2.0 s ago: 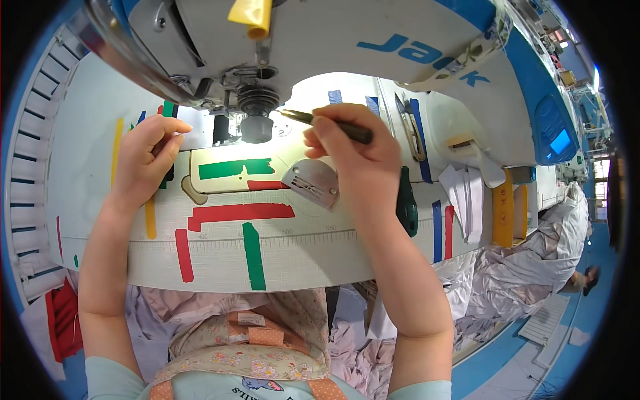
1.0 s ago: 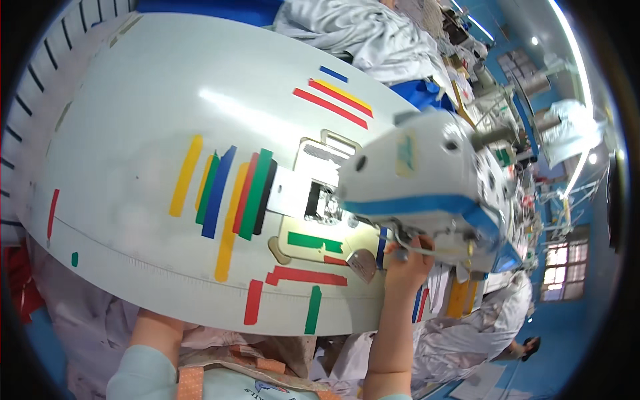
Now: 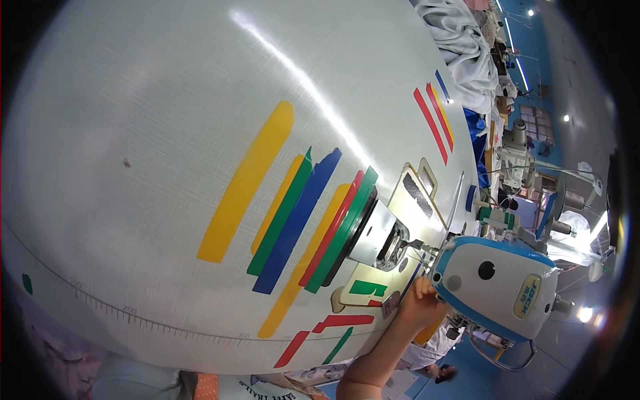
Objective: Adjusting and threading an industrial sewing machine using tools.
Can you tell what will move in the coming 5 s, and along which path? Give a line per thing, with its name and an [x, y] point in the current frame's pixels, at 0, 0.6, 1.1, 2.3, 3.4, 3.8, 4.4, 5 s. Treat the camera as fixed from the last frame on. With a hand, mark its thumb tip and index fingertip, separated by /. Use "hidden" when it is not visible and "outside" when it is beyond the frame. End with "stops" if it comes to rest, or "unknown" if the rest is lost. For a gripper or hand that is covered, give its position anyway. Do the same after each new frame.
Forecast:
dark-handled awl: hidden hidden hidden [420, 382] [435, 302] [422, 279] [421, 288] [418, 302]
metal bobbin case: hidden hidden [202, 351] [93, 2] [238, 62] stops
left hand: [452, 297]/[447, 273] [431, 305]/[424, 299] [198, 347]/[197, 342] unknown
right hand: [452, 288]/[448, 276] [444, 283]/[439, 273] [447, 290]/[439, 279] [432, 370]/[426, 364] [450, 299]/[435, 294] [428, 274]/[419, 267] [421, 290]/[412, 287] [416, 298]/[417, 297]

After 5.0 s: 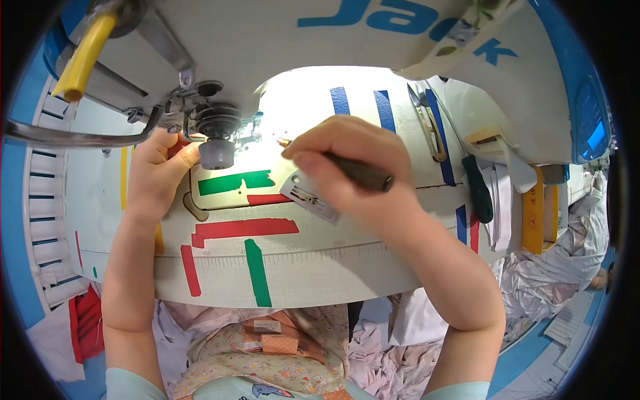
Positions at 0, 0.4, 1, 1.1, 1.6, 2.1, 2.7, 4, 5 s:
dark-handled awl: [335, 164] [299, 197] [296, 202] [287, 203] [300, 200] [283, 197] [311, 159] [331, 111] [323, 130]
left hand: [194, 150]/[189, 151] [187, 153]/[190, 154] [191, 152]/[195, 154] [190, 155]/[193, 156] [192, 155]/[194, 156] [194, 156]/[194, 156] [182, 161]/[186, 154] [179, 158]/[183, 156] [191, 164]/[193, 154]
right hand: [307, 160]/[298, 158] [285, 189]/[273, 183] [282, 198]/[271, 191] [277, 197]/[267, 191] [285, 190]/[275, 186] [278, 202]/[267, 193] [291, 158]/[285, 151] [314, 111]/[316, 116] [339, 135]/[325, 124]

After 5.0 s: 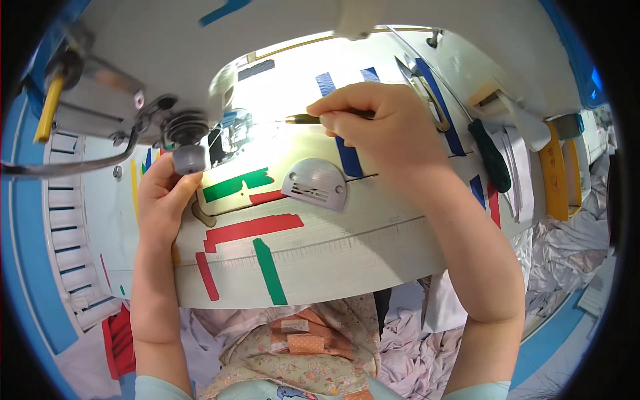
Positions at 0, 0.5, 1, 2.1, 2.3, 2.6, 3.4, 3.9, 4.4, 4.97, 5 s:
dark-handled awl: [315, 118] [309, 117] [302, 122] [284, 117] [286, 122] [289, 119] [295, 124] [296, 119] [337, 103] [295, 126] [294, 125]
left hand: [196, 173]/[196, 164] [196, 173]/[198, 167] [190, 172]/[193, 169] [185, 175]/[187, 172] [186, 176]/[188, 173] [185, 176]/[187, 174] [198, 183]/[197, 179] [195, 188]/[198, 184] [201, 188]/[200, 185] [198, 184]/[202, 174] [198, 184]/[205, 178]
right hand: [332, 120]/[318, 112] [328, 123]/[316, 114] [324, 120]/[313, 114] [306, 117]/[305, 122] [311, 120]/[303, 119] [319, 118]/[311, 118] [315, 117]/[308, 115] [303, 109]/[318, 121] [324, 98]/[323, 97] [314, 121]/[311, 119] [311, 123]/[308, 121]

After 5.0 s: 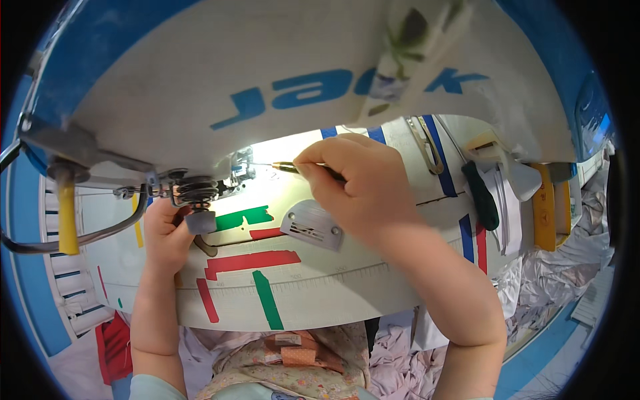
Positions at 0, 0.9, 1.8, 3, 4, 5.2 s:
dark-handled awl: [294, 167] [279, 173] [268, 176] [292, 161] [278, 193] [251, 257]
left hand: [199, 212]/[206, 206] [198, 212]/[200, 201] [194, 212]/[199, 203] [194, 204]/[197, 201] [207, 203]/[208, 203] [200, 177]/[208, 173]
right hand: [311, 166]/[308, 163] [303, 175]/[299, 173] [288, 181]/[286, 178] [301, 158]/[300, 154] [307, 208]/[292, 199] [256, 278]/[251, 273]

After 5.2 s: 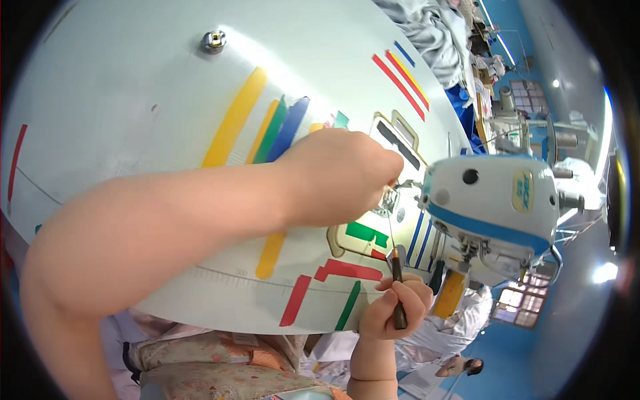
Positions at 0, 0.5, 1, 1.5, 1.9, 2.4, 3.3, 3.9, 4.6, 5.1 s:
dark-handled awl: [397, 275] [399, 262] [423, 262] [421, 263] [415, 266] [432, 260] [431, 260] [397, 269] stops
left hand: [378, 182]/[376, 180] [379, 188]/[382, 184] [374, 189]/[376, 185] [370, 192]/[375, 187] unknown
right hand: [391, 290]/[396, 286] [399, 277]/[400, 272] [434, 280]/[433, 275] [433, 280]/[431, 276] [420, 285]/[422, 280] [442, 278]/[442, 277] [450, 277]/[440, 278] [396, 284]/[396, 279] [392, 280]/[388, 276] [393, 275]/[389, 273]

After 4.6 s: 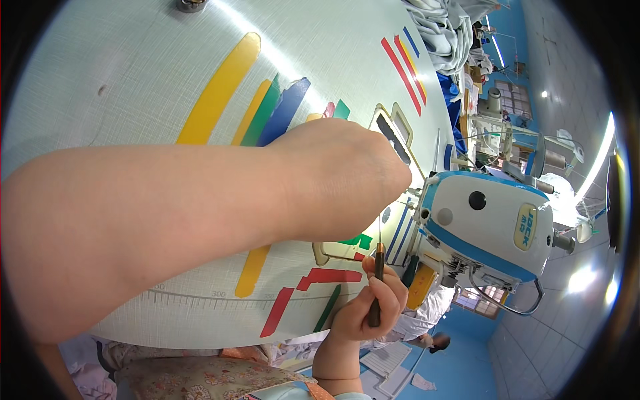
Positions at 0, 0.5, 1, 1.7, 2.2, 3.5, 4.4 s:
dark-handled awl: [379, 272] [379, 269] [378, 269] [372, 262] [371, 266] [373, 275] [368, 254]
left hand: [366, 191]/[366, 188] [366, 190]/[371, 189] [362, 192]/[366, 190] [359, 190]/[367, 188] [354, 196]/[356, 193] [360, 194]/[356, 191] [376, 157]/[375, 160]
right hand: [374, 284]/[371, 281] [375, 279]/[373, 277] [371, 276]/[371, 274] [356, 271]/[358, 268] [356, 276]/[359, 275] [361, 282]/[364, 283] [351, 266]/[355, 264]

